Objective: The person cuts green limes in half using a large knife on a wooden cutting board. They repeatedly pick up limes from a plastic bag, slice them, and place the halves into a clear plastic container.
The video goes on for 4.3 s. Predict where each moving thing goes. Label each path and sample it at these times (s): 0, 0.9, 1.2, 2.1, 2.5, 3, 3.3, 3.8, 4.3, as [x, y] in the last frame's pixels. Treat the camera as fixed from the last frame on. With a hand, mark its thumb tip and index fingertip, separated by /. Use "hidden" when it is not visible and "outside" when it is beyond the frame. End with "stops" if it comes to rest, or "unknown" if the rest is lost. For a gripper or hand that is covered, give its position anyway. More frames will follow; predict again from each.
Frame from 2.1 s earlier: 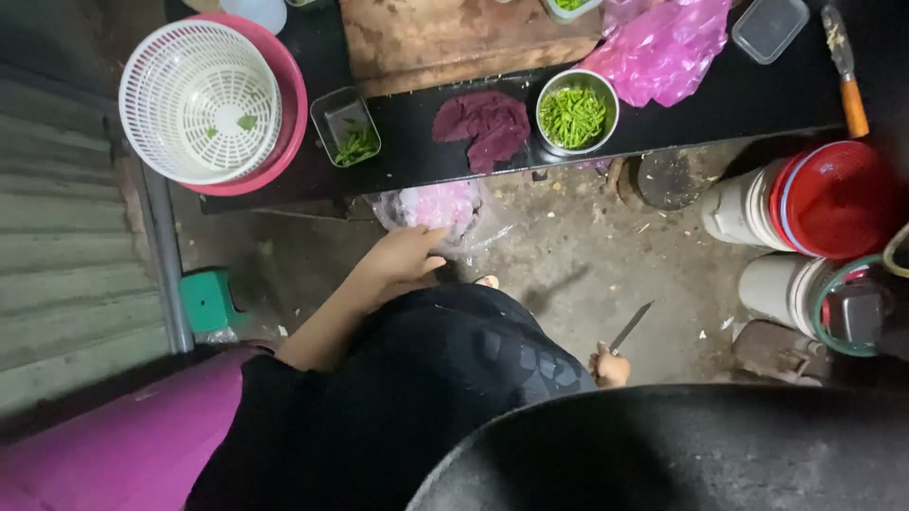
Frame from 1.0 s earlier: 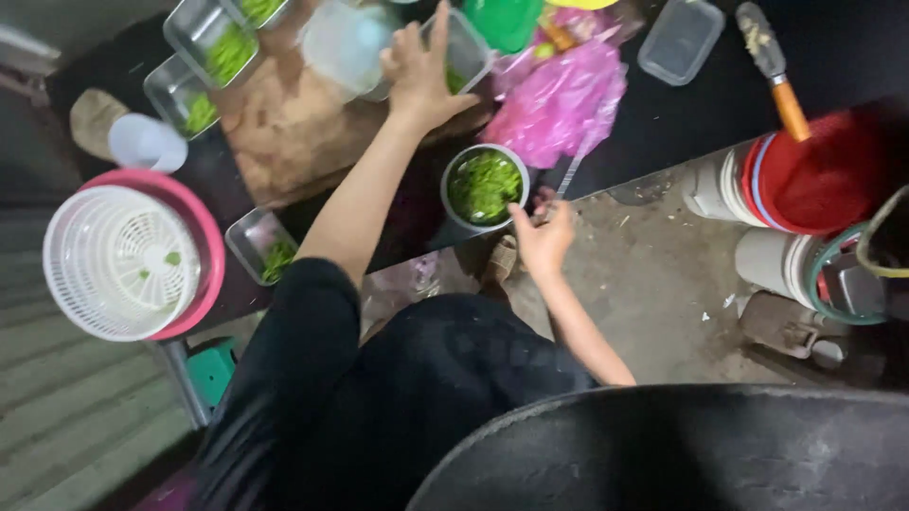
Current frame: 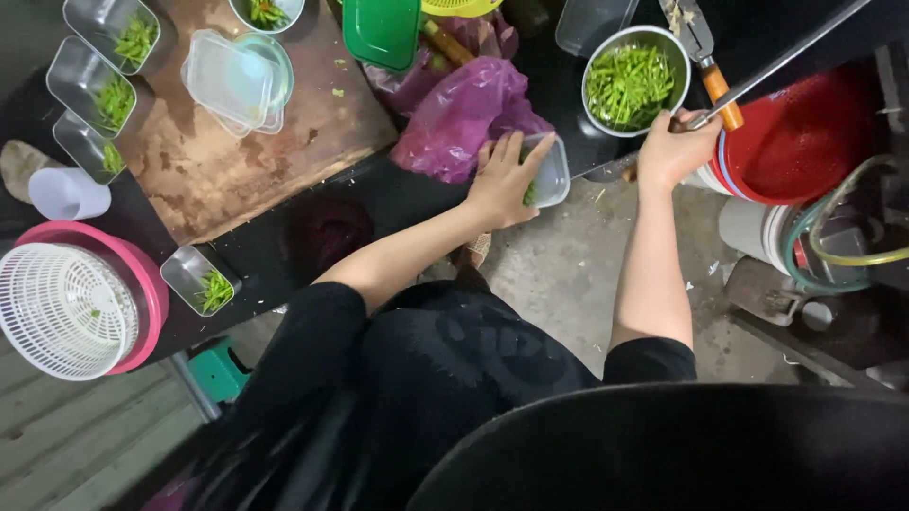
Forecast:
large knife with wooden handle: [760, 74] [640, 221] [615, 242] [465, 190] [478, 207] [476, 194] [467, 185] [480, 211] [380, 229]
round metal bowl of green chilies: [635, 82] [654, 81] stops
container with green lid: [381, 28] [415, 32] [410, 31] [332, 112] stops
pink plastic bag: [462, 111] [462, 111] [462, 111] [464, 122] [465, 128] [456, 131] [465, 132] [465, 123] [465, 123]
yellow-green lime: hidden hidden hidden hidden hidden hidden [436, 108] [452, 134] [204, 187]
left hand: [534, 217]/[549, 135] [436, 51]/outside [431, 56]/outside [432, 78]/[409, 67] [393, 91]/[410, 94] [411, 109]/[406, 130] [398, 153]/[404, 153] [447, 122]/[455, 116] [234, 190]/[197, 176]
right hand: [667, 116]/[687, 117] [569, 255]/[577, 268] [548, 273]/[556, 289] [452, 247]/[453, 252] [466, 256]/[466, 258] [459, 249]/[464, 256] [452, 242]/[459, 248] [462, 266]/[467, 274] [400, 285]/[415, 300]

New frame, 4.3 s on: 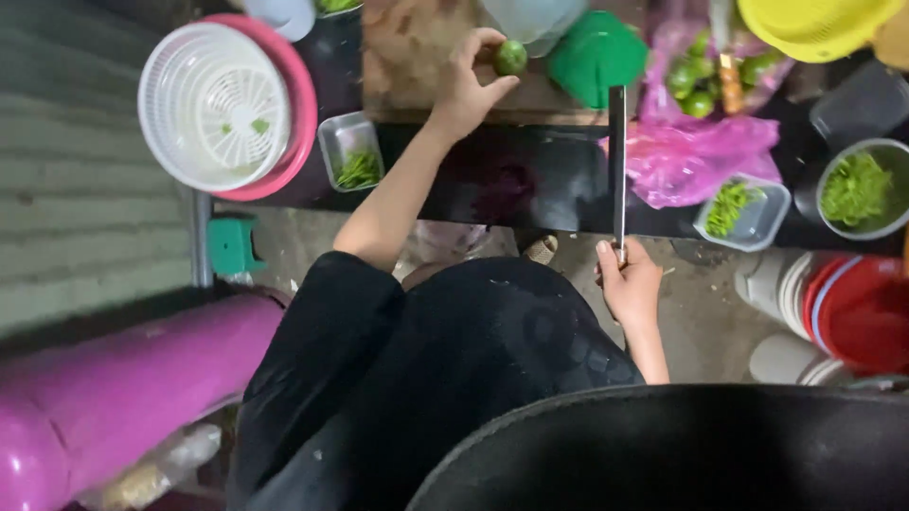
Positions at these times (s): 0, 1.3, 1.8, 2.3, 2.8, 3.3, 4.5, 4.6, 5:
large knife with wooden handle: [618, 185] [467, 112] [464, 118] [459, 115] [449, 95] [457, 98] [462, 112] stops
yellow-green lime: [510, 57] [446, 41] [438, 73] stops
left hand: [517, 76]/[504, 44] [471, 60]/[449, 29] [456, 83]/[443, 58] [450, 84]/[437, 63] [452, 83]/[438, 60] [454, 84]/[432, 72] [437, 72]/[426, 69] stops
right hand: [603, 244]/[606, 264] [469, 173]/[478, 150] [474, 176]/[479, 153] [474, 175]/[479, 150] [463, 154]/[468, 129] [472, 150]/[476, 130] [482, 169]/[490, 143] stops

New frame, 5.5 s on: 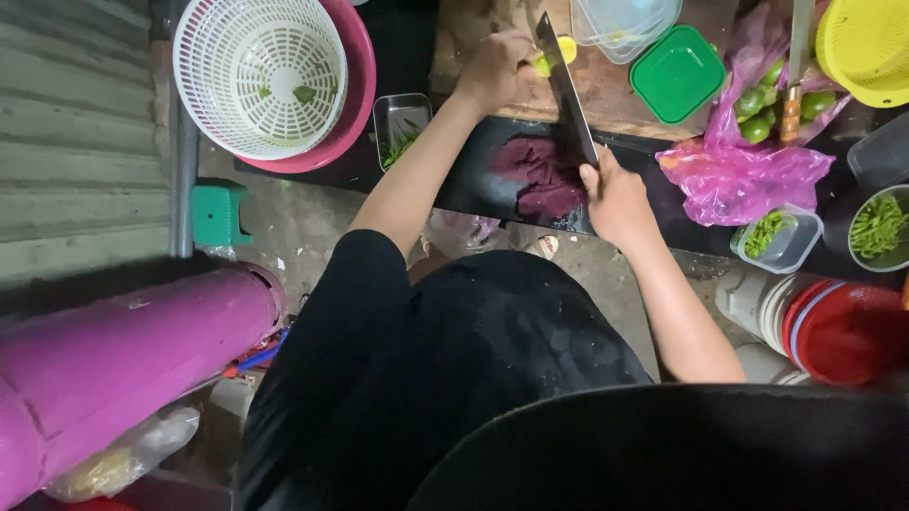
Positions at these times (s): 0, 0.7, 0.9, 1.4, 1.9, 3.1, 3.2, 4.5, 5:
large knife with wooden handle: [571, 108] [568, 106] [569, 111] [567, 123] [555, 99] [551, 101] [551, 101] [583, 126] [590, 150]
yellow-green lime: [540, 64] [530, 64] [533, 68] [531, 72] [530, 69] [521, 65] [523, 66] [517, 68] [505, 101]
left hand: [529, 65]/[523, 70] [521, 62]/[536, 52] [536, 72]/[540, 57] [534, 74]/[529, 72] [534, 73]/[513, 83] [520, 68]/[508, 58] [531, 73]/[507, 67] [518, 78]/[512, 57] unknown
right hand: [585, 165]/[585, 147] [578, 148]/[572, 161] [582, 163]/[573, 157] [581, 185]/[579, 161] [572, 160]/[572, 134] [566, 158]/[567, 138] [567, 157]/[567, 136] [594, 181]/[584, 171] [598, 206]/[589, 208]

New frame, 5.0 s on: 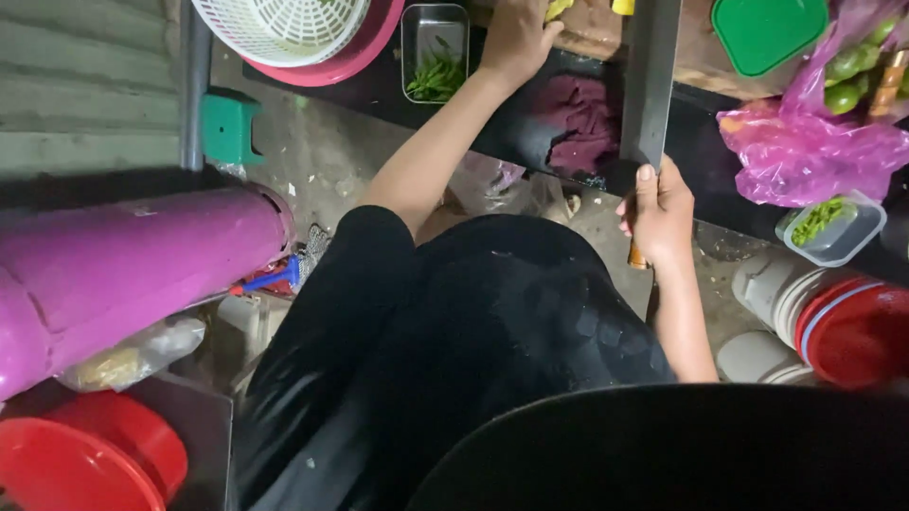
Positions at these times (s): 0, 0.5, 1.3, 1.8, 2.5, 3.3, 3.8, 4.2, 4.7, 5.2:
large knife with wooden handle: [650, 97] [644, 112] [706, 162] [802, 262] [806, 242] [605, 66] [591, 49] [580, 44] [573, 1] outside
yellow-green lime: [558, 26] [539, 66] hidden hidden hidden hidden hidden hidden hidden hidden
green lime: hidden hidden hidden hidden [880, 63] outside outside stops
right hand: [647, 166]/[634, 167] [641, 183]/[629, 188] [689, 231]/[683, 211] [754, 307]/[727, 302] [759, 291]/[734, 301] [605, 137]/[597, 123] [590, 120]/[593, 102] [585, 123]/[592, 96] [578, 80]/[586, 50] [582, 77]/[587, 44]

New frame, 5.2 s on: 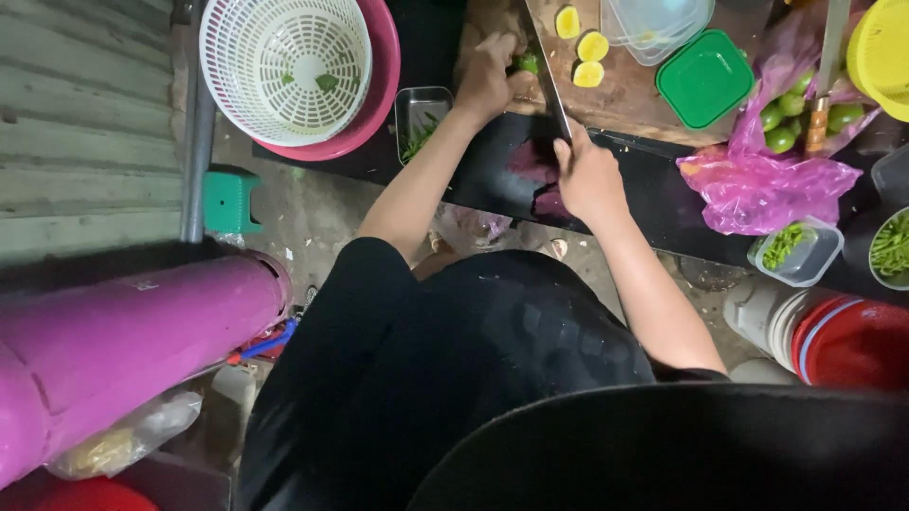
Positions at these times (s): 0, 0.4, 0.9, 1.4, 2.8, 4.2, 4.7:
large knife with wooden handle: [547, 82] [539, 66] [576, 106] [562, 114] [553, 94] [553, 106] [544, 86]
green lime: [525, 64] [525, 66] [516, 59] [525, 66] [520, 67] [515, 73] [531, 84]
left hand: [543, 71]/[514, 64] [529, 76]/[513, 64] [512, 70]/[527, 47] [521, 64]/[521, 63] [516, 59]/[521, 59] [527, 63]/[513, 74] [523, 72]/[520, 79]
right hand: [562, 144]/[563, 117] [551, 119]/[551, 104] [588, 160]/[581, 154] [580, 173]/[582, 149] [569, 145]/[561, 141] [570, 165]/[566, 147] [562, 142]/[565, 129]

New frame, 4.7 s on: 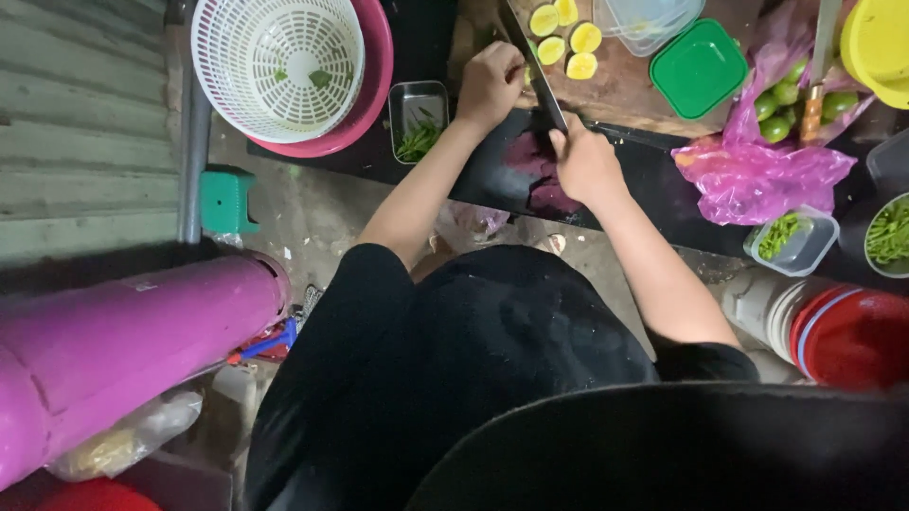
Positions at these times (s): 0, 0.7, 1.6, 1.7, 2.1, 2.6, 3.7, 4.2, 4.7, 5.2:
large knife with wooden handle: [537, 77] [644, 114] [794, 318] [795, 321] [816, 317] [775, 236] [551, 94] [547, 88] [555, 99] [548, 98]
green lime: [524, 75] [487, 223] hidden hidden hidden hidden hidden hidden hidden hidden
green lime: hidden hidden hidden hidden [800, 68] [780, 118] [520, 55] [520, 59] [519, 59] [511, 53]
left hand: [516, 63]/[514, 70] [485, 220]/[484, 214] [783, 106]/[778, 113] [786, 102]/[777, 111] [778, 103]/[800, 99] [771, 137]/[786, 106] [529, 69]/[518, 50] [522, 70]/[511, 58] [526, 72]/[512, 56] [513, 67]/[509, 48]
right hand: [556, 133]/[559, 121] [654, 183]/[643, 166] [758, 356]/[730, 347] [759, 359]/[729, 347] [774, 354]/[749, 353] [744, 290]/[720, 287] [566, 156]/[566, 136] [563, 151]/[564, 129] [568, 158]/[567, 141] [564, 142]/[562, 132]

